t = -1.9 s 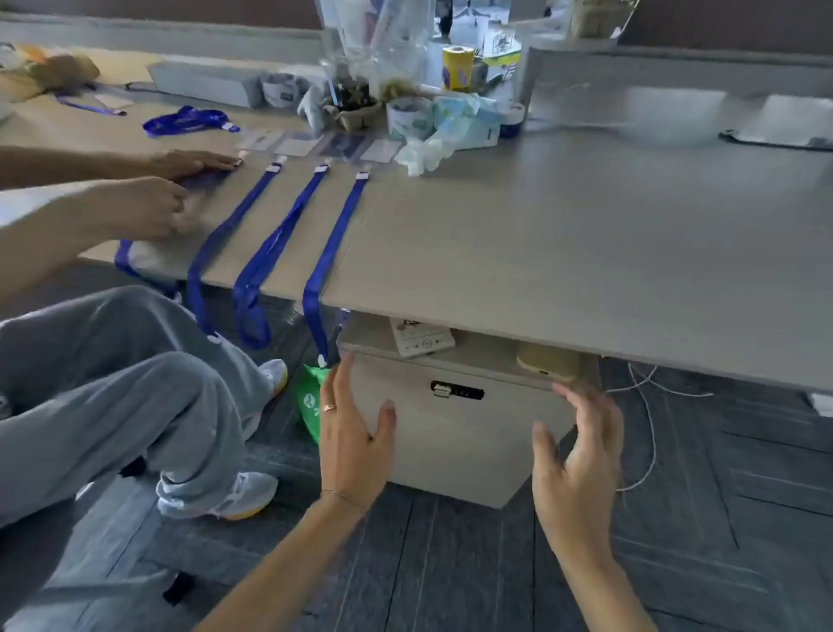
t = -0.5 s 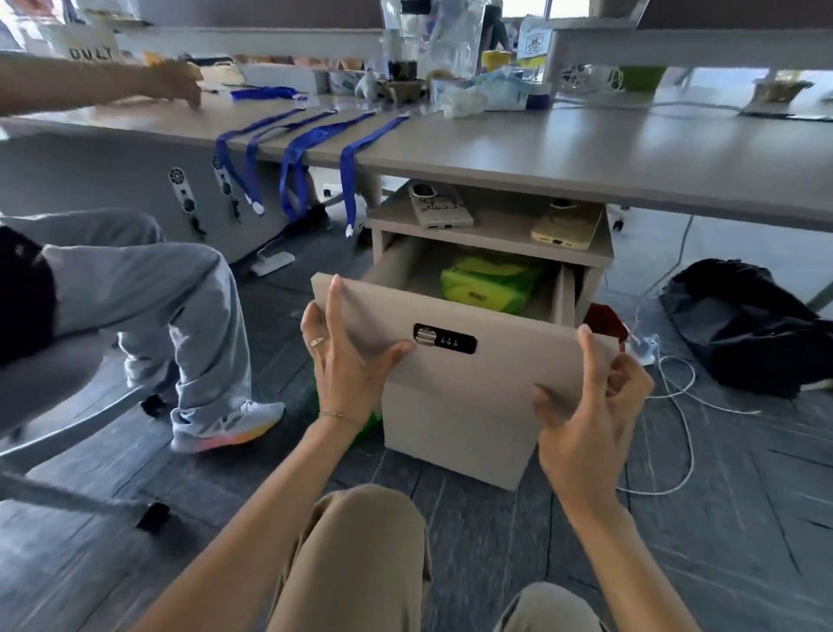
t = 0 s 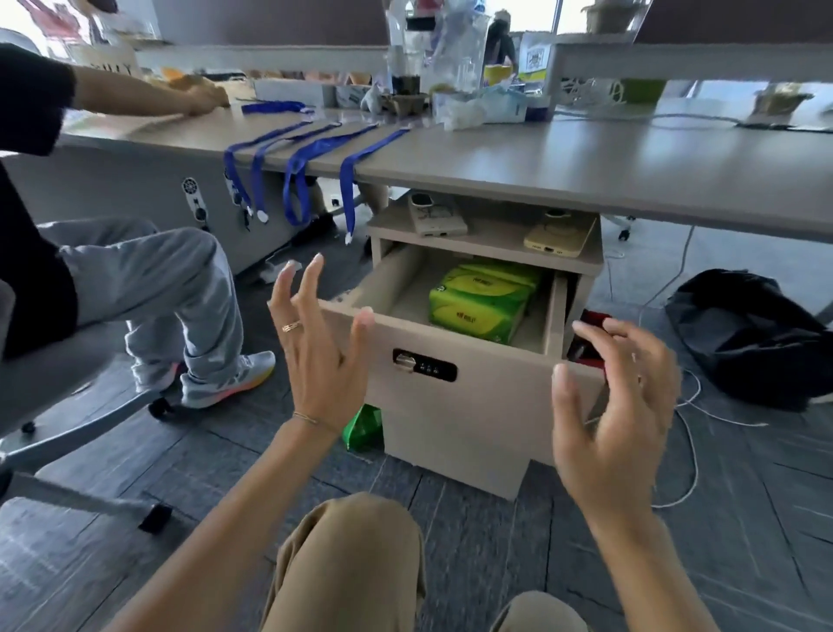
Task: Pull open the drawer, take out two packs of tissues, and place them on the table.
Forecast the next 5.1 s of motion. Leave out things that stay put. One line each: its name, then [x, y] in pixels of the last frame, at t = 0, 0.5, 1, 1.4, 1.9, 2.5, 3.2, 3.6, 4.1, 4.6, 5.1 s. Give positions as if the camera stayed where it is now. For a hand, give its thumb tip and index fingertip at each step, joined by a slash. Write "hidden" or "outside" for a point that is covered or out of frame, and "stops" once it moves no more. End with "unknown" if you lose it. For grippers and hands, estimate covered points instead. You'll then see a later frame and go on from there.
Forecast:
green tissue pack: [497, 274] [497, 274] [491, 282] [485, 295] [479, 323] [481, 300] [478, 283] [519, 212] outside outside [632, 49]
green tissue pack: [478, 306] [478, 306] [471, 338] [445, 350] [410, 360] [406, 371] [436, 352] [442, 300] [449, 164] [525, 105] [519, 158]
left hand: [366, 307]/[317, 261] [479, 311]/[470, 274] [478, 351]/[485, 297] [432, 365]/[458, 321] [399, 390]/[431, 330] [380, 403]/[448, 327] [439, 370]/[438, 311] [443, 314]/[437, 248] [474, 96]/[423, 92] [564, 38]/[502, 38] [566, 111]/[507, 98]
right hand: [561, 362]/[577, 327] [501, 310]/[495, 288] [498, 311]/[490, 283] [479, 307]/[477, 273] [469, 348]/[478, 284] [473, 324]/[476, 234] [476, 311]/[489, 226] [501, 239]/[538, 167] [558, 27]/outside outside [634, 62]/[645, 27]

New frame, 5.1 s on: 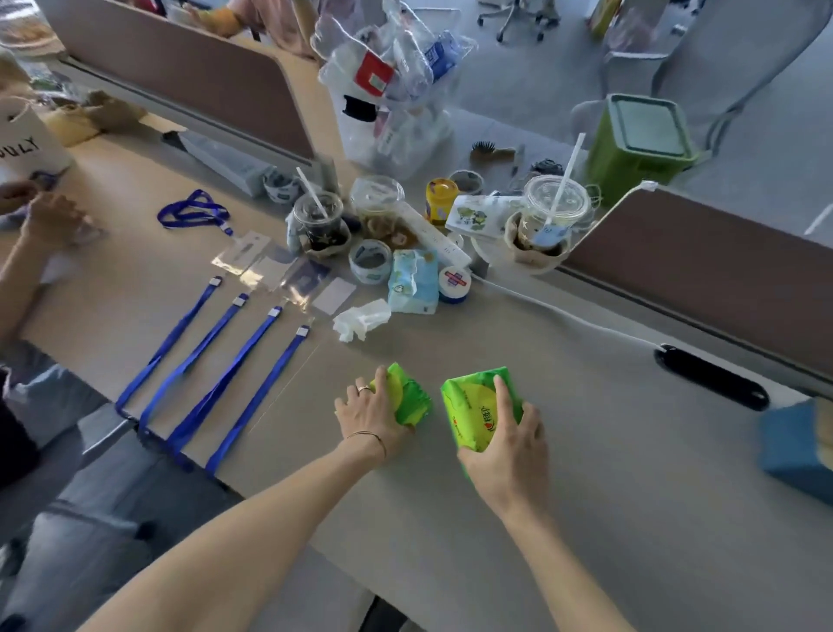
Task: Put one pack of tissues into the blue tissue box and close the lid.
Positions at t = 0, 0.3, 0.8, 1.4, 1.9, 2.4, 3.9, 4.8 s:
green tissue pack: [401, 397] [396, 397] [372, 403] stops
blue tissue box: [799, 451] [799, 451] [799, 451] [799, 451] outside [824, 465] [695, 502] [712, 508]
wooden lid with oval slot: [825, 433] [825, 433] [825, 433] [825, 433] outside [831, 452] [683, 505] [832, 598]
left hand: [420, 425]/[382, 370] [424, 415]/[375, 356] [501, 420]/[476, 351] [792, 450]/[778, 382] [831, 485]/outside [800, 469]/[821, 438] [671, 549]/[667, 513] outside/[811, 581]
right hand: [461, 452]/[504, 381] [462, 437]/[489, 376] [530, 410]/[569, 363] outside outside outside [697, 572]/[695, 525] outside

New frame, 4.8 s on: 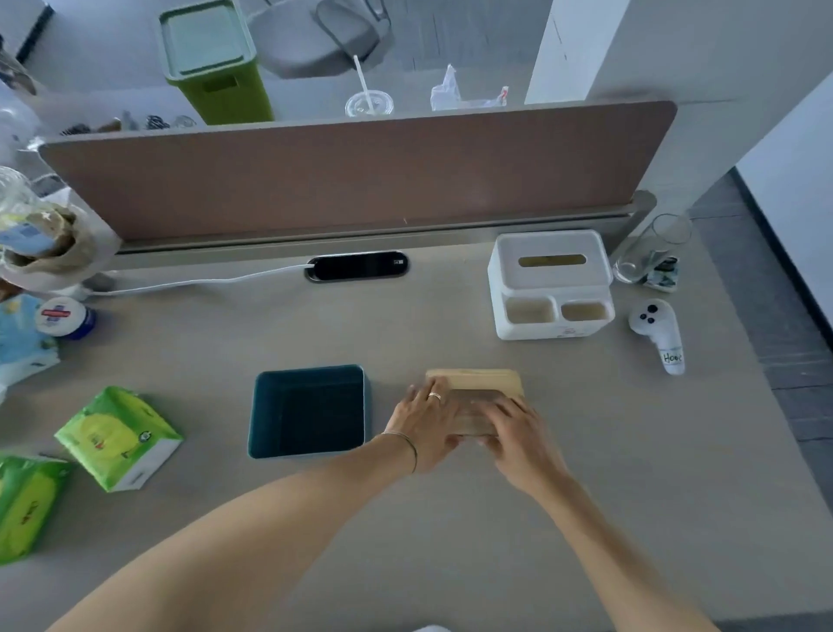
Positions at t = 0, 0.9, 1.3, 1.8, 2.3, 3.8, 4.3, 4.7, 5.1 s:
green tissue pack: [118, 438] [118, 438] [118, 438] [118, 438] [127, 440] [309, 422] [308, 429] [304, 421] [304, 421]
left hand: [459, 429]/[447, 402] [362, 412]/[356, 356] [193, 453]/[177, 389] [97, 441]/[124, 391] [82, 464]/[117, 398] [267, 466]/[295, 378] [274, 463]/[303, 389] [368, 413]/[379, 369] [448, 404]/[435, 376]
right hand: [482, 444]/[476, 410] [400, 408]/[391, 364] [226, 431]/[199, 386] [159, 449]/[136, 409] [170, 454]/[149, 414] [333, 451]/[323, 394] [321, 436]/[320, 399] [429, 390]/[417, 371] [514, 408]/[511, 379]

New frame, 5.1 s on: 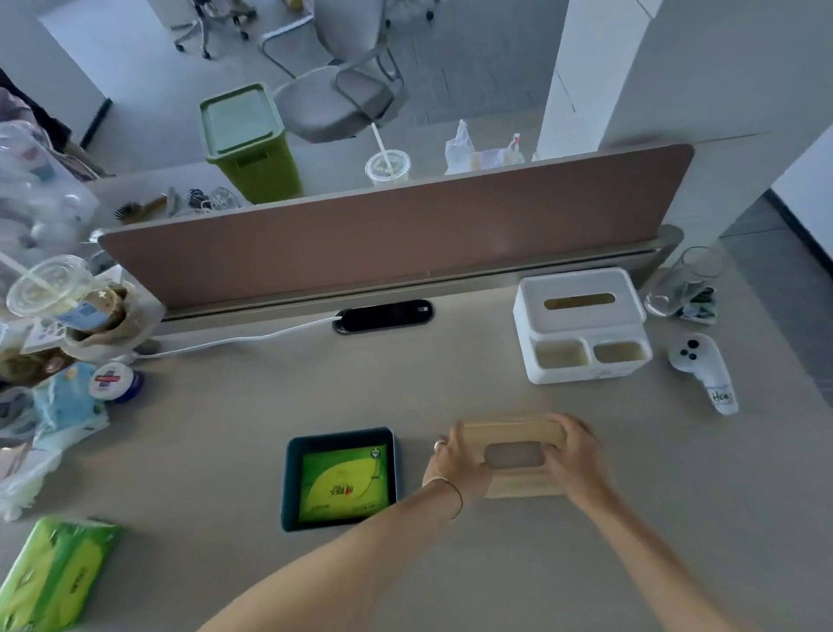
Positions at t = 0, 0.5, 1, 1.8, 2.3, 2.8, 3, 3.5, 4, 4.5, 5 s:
wooden lid with oval slot: [514, 456] [514, 454] [482, 453] [334, 489] [333, 483] [340, 480] [340, 478] [342, 473] [344, 470] stops
left hand: [483, 458]/[467, 427] [492, 459]/[482, 407] [437, 491]/[468, 400] [278, 553]/[288, 476] [289, 548]/[301, 449] [297, 542]/[315, 444] [298, 546]/[314, 443] [299, 544]/[321, 442] [302, 540]/[324, 438] [312, 522]/[319, 472] [321, 519]/[330, 458]
right hand: [552, 459]/[547, 426] [545, 450]/[538, 422] [503, 458]/[504, 424] [375, 543]/[342, 442] [374, 532]/[336, 433] [377, 531]/[345, 436] [377, 526]/[344, 435] [379, 524]/[354, 441] [382, 517]/[358, 440] [384, 511]/[371, 470] [372, 511]/[368, 452]

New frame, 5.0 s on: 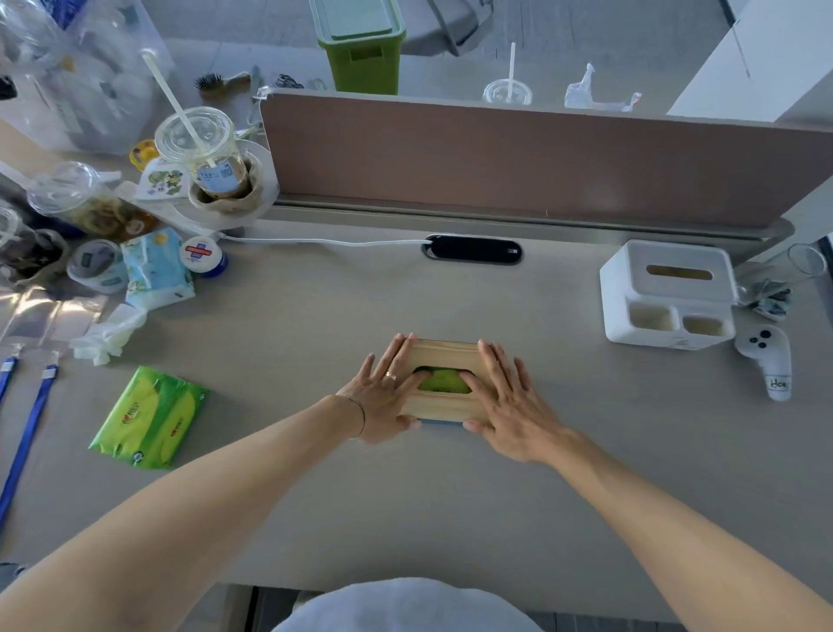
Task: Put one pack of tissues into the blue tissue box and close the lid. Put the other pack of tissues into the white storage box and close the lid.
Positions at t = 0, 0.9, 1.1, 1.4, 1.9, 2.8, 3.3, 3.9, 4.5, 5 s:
green tissue pack: [444, 381] [416, 357] [375, 327] [312, 286] [304, 250] stops
blue tissue box: [444, 387] [419, 364] [379, 334] [317, 295] [311, 264] [305, 268] stops
wooden lid with oval slot: [444, 381] [417, 356] [376, 326] [312, 285] [305, 249] stops
white storage box: [666, 304] [666, 304] [666, 304] [666, 304] [666, 304] [666, 304] [666, 304] [645, 307] [557, 337] [460, 397]
white slotted lid: [678, 288] [678, 288] [678, 288] [678, 288] [678, 288] [678, 288] [678, 288] [677, 289] [576, 327] [463, 391]
left hand: [418, 415]/[426, 365] [414, 375]/[391, 324] [355, 353]/[343, 295] [300, 306]/[278, 252] [287, 274]/[279, 223] [445, 287]/[437, 239] [610, 304]/[604, 260] [674, 283]/[652, 260] [558, 325]/[543, 292] [439, 401]/[447, 368]
right hand: [467, 416]/[465, 367] [422, 377]/[454, 320] [388, 353]/[408, 289] [322, 310]/[343, 253] [308, 276]/[329, 224] [479, 306]/[495, 255] [674, 322]/[688, 279] [704, 297]/[718, 265] [603, 349]/[611, 303] [493, 412]/[492, 365]

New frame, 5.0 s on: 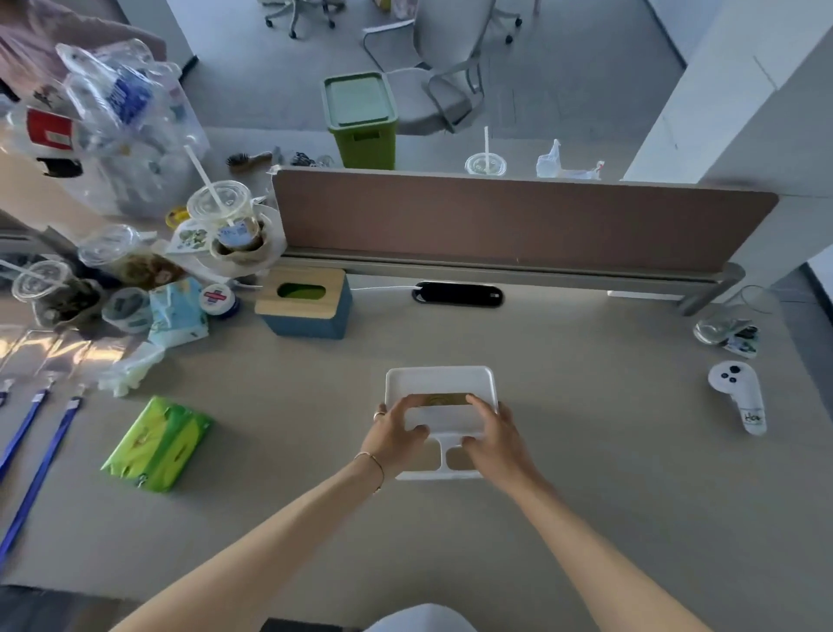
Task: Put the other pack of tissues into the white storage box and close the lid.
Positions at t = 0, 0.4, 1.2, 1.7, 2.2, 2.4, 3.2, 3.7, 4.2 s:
white slotted lid: [441, 418] [435, 424] [434, 425] [440, 421] [533, 419] [572, 431] [597, 440] [588, 433] [588, 433]
left hand: [418, 428]/[428, 398] [407, 449]/[424, 401] [385, 429]/[399, 411] [419, 438]/[410, 403] [517, 430]/[507, 398] [553, 438]/[547, 405] [590, 442]/[581, 404] [443, 411]/[429, 370] [251, 454]/[225, 413]
right hand: [469, 438]/[470, 395] [468, 458]/[462, 406] [487, 445]/[475, 420] [459, 465]/[476, 416] [554, 458]/[570, 424] [593, 469]/[602, 434] [606, 457]/[611, 417] [474, 434]/[478, 386] [284, 437]/[277, 393]

